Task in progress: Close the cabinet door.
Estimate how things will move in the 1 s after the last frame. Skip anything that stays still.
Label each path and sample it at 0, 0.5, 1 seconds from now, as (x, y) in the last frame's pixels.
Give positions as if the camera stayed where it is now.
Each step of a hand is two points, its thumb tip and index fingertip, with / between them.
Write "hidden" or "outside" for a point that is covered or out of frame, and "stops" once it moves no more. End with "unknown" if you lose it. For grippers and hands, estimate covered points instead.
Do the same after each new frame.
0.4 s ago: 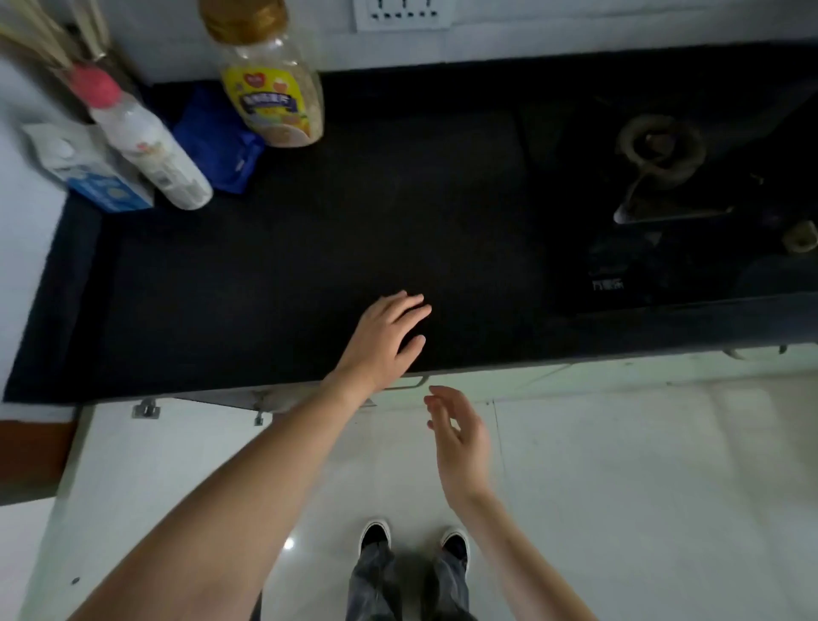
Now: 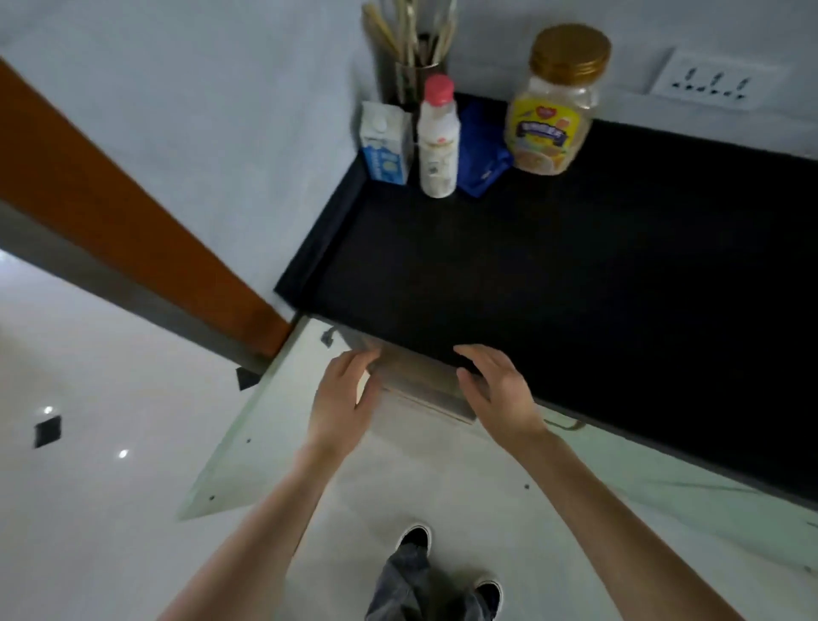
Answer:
pale green cabinet door: (266, 429) (281, 410) (361, 429)
left hand: (374, 373)/(376, 353) (249, 407)/(250, 404) (345, 416)/(347, 411)
right hand: (463, 370)/(458, 346) (418, 346)/(408, 316) (417, 345)/(408, 313)

